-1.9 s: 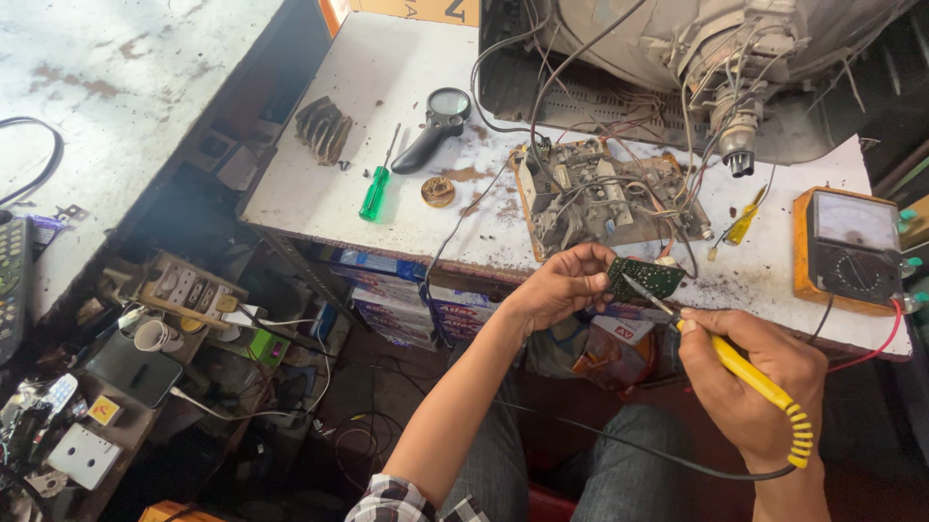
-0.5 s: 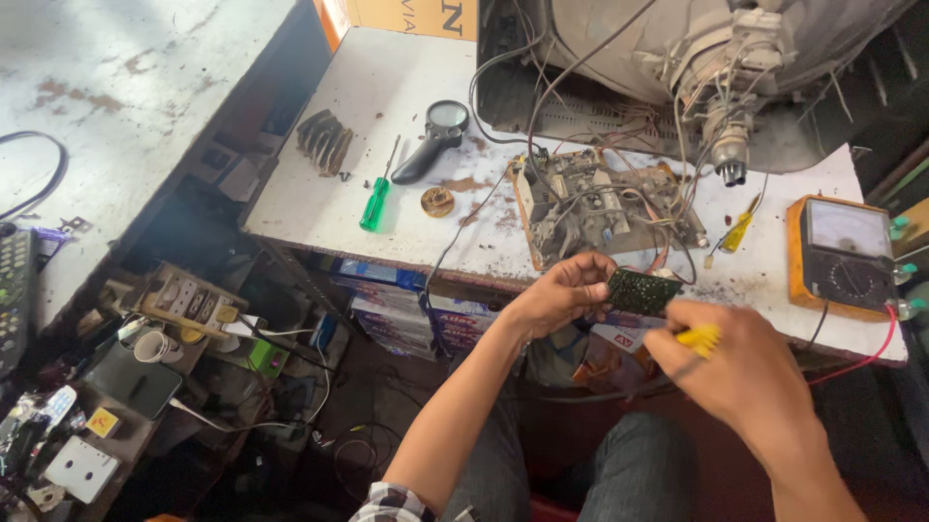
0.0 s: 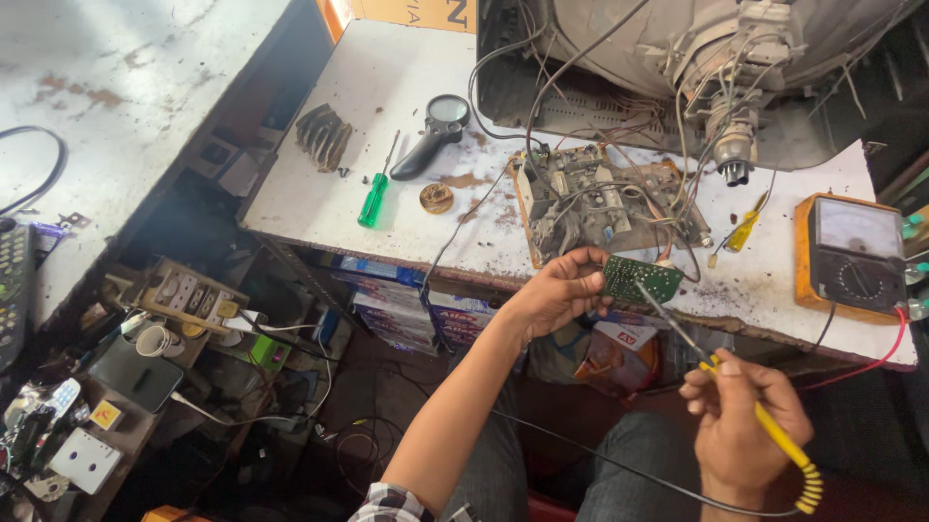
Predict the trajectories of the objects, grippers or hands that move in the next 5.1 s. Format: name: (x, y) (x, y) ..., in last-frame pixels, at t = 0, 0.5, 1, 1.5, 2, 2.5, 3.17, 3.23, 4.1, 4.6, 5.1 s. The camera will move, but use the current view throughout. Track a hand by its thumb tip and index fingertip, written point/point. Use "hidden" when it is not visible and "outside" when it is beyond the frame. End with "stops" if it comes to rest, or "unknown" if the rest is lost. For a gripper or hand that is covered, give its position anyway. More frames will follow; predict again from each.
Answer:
yellow soldering iron: (729, 387) (691, 387) (687, 388) (679, 391) (677, 390) (658, 395) (677, 393) (691, 391) (698, 381) stops
right hand: (730, 363)/(722, 361) (681, 370)/(687, 355) (679, 370)/(684, 356) (669, 370)/(676, 356) (671, 368)/(678, 356) (646, 370)/(653, 360) (673, 375)/(678, 364) (690, 373)/(691, 362) (703, 363)/(696, 356) stops

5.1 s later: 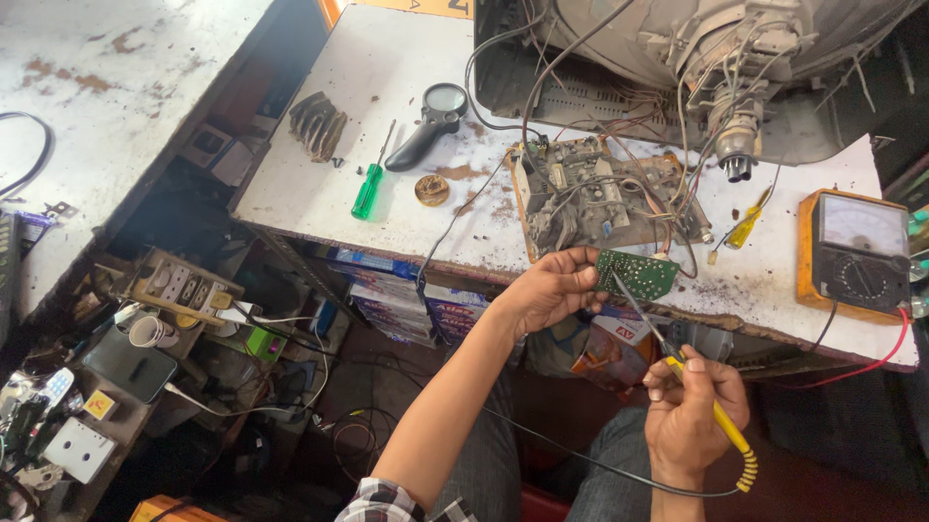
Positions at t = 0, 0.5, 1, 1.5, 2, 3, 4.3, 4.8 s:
yellow soldering iron: (690, 381) (692, 381) (688, 388) (666, 389) (660, 389) (666, 388) (733, 393) (670, 392)
right hand: (696, 362)/(688, 357) (700, 361)/(692, 357) (684, 372)/(685, 362) (660, 369)/(666, 356) (653, 367)/(660, 354) (660, 365)/(663, 357) (753, 392)/(738, 385) (662, 372)/(668, 358)

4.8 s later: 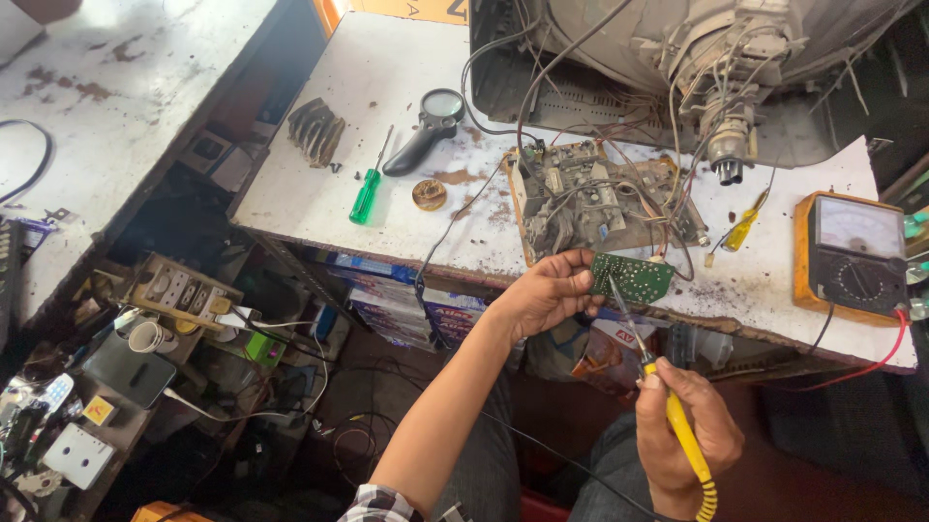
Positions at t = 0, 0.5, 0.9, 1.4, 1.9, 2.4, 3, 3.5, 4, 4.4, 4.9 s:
yellow soldering iron: (666, 394) (665, 393) (665, 388) (723, 401) (726, 356) (714, 329) (715, 342) (715, 354) (723, 370) (723, 366) (732, 368)
small green circuit board: (631, 278) (633, 279) (634, 279) (631, 281) (657, 302) (662, 316) (677, 312) (665, 331) (662, 348) (667, 342) (674, 347)
left hand: (590, 274)/(602, 265) (592, 276)/(607, 263) (593, 277)/(608, 261) (593, 277)/(605, 266) (611, 302)/(619, 286) (627, 341)/(632, 337) (635, 341)/(642, 337) (642, 359)/(643, 354) (617, 340)/(622, 335) (458, 249)/(457, 246) (460, 246)/(462, 239)
right hand: (659, 375)/(665, 361) (657, 370)/(662, 357) (653, 362)/(660, 349) (715, 377)/(723, 363) (679, 330)/(716, 316) (660, 321)/(707, 309) (653, 295)/(695, 283) (659, 328)/(703, 313) (670, 369)/(724, 343) (666, 362)/(728, 337) (674, 364)/(734, 342)

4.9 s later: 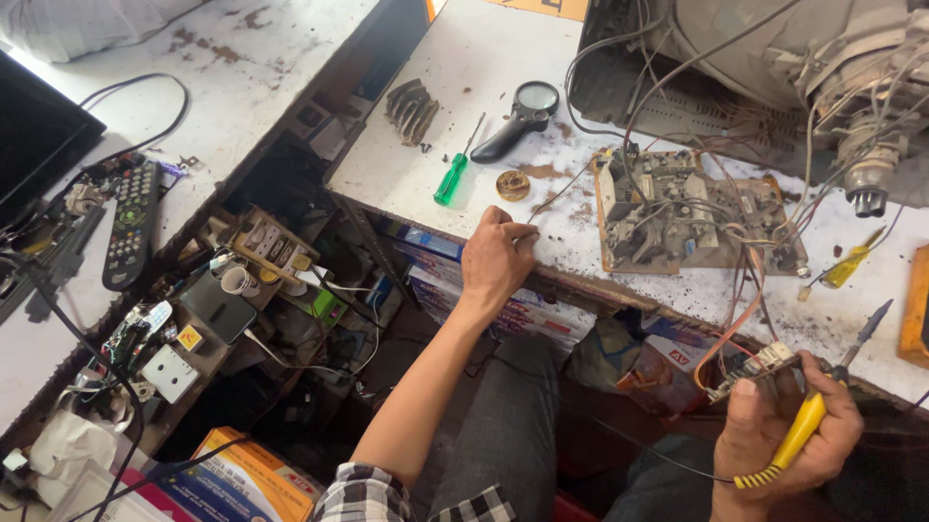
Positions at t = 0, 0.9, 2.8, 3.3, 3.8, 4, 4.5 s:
yellow soldering iron: (816, 403) (808, 398) hidden (767, 290) (794, 332) stops
small green circuit board: (750, 371) (694, 300) hidden (699, 256) (720, 293) stops
black magnifying glass: (523, 122) (523, 122) (488, 104) (647, 305) (709, 333) stops
left hand: (531, 237)/(533, 230) (660, 321)/(673, 269) (510, 135)/(496, 129) (644, 333)/(648, 314) (705, 357)/(702, 336) (703, 359)/(700, 339) (702, 354)/(712, 333)
right hand: (750, 389)/(821, 377) (803, 398)/(815, 363) unknown

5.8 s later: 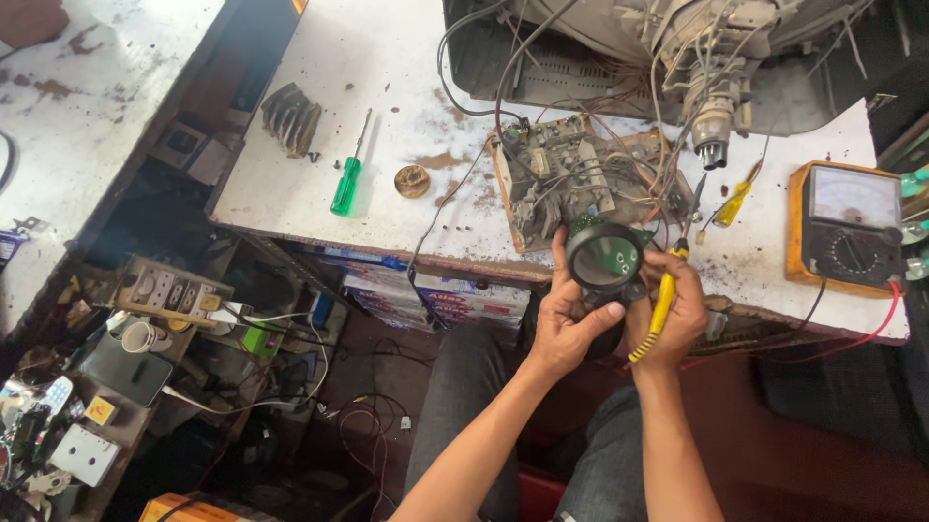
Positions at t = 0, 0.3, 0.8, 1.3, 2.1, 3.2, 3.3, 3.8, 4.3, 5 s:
yellow soldering iron: (672, 276) (669, 261) (663, 262) (677, 258) (672, 265) (728, 319) (723, 314) (662, 339) (705, 265) (680, 242)
small green circuit board: (610, 246) (607, 243) (603, 242) (602, 243) (603, 245) (599, 247) (597, 248) (599, 250) (603, 253) (590, 253)
black magnifying glass: (602, 293) (593, 290) (593, 284) (593, 284) (596, 285) (588, 287) (590, 287) (590, 288) (594, 291) (581, 288)
left hand: (617, 310)/(617, 274) (609, 303)/(600, 260) (613, 294)/(606, 258) (612, 294)/(601, 254) (608, 301)/(608, 271) (598, 304)/(602, 277) (598, 307)/(602, 277) (600, 307)/(603, 272) (603, 308)/(604, 272) (594, 303)/(594, 266)
right hand: (636, 268)/(653, 259) (632, 249)/(648, 247) (629, 256)/(644, 248) (634, 249)/(657, 243) (627, 262)/(655, 251) (717, 314)/(716, 299) (710, 306)/(709, 292) (668, 344)/(652, 328) (670, 259)/(699, 251) (624, 239)/(674, 228)

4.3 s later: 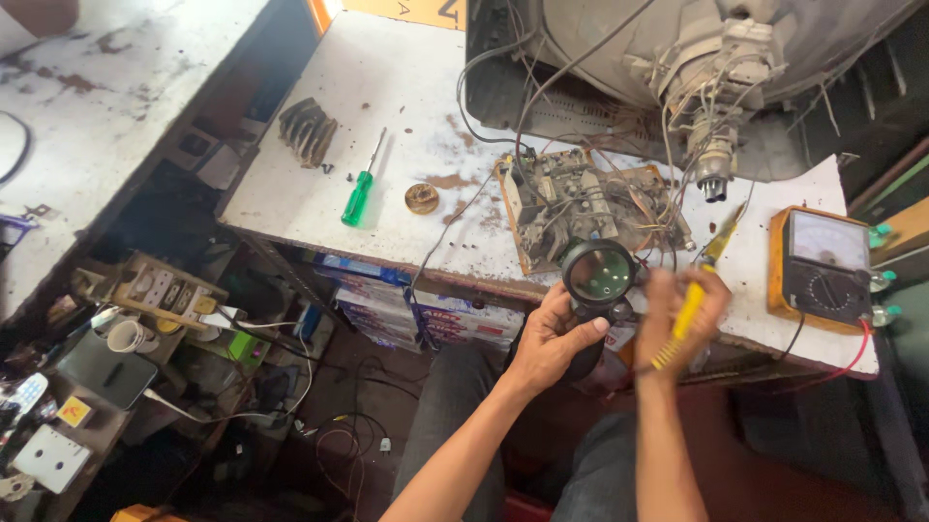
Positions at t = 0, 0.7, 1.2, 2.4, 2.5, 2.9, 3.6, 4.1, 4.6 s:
yellow soldering iron: (697, 290) (674, 268) (673, 274) (756, 350) (752, 369) (693, 377) (666, 340) (659, 335) (659, 328)
left hand: (603, 324)/(605, 291) (595, 319)/(595, 285) (600, 319)/(600, 287) (591, 323)/(597, 289) (590, 327)/(599, 296) (591, 335)/(600, 309) stops
right hand: (665, 283)/(692, 277) (623, 263)/(669, 256) (623, 269)/(667, 262) (757, 364)/(769, 344) (754, 373)/(763, 360) (685, 372)/(690, 354) (654, 335)/(655, 312) (647, 329)/(646, 308) (646, 322)/(651, 302)

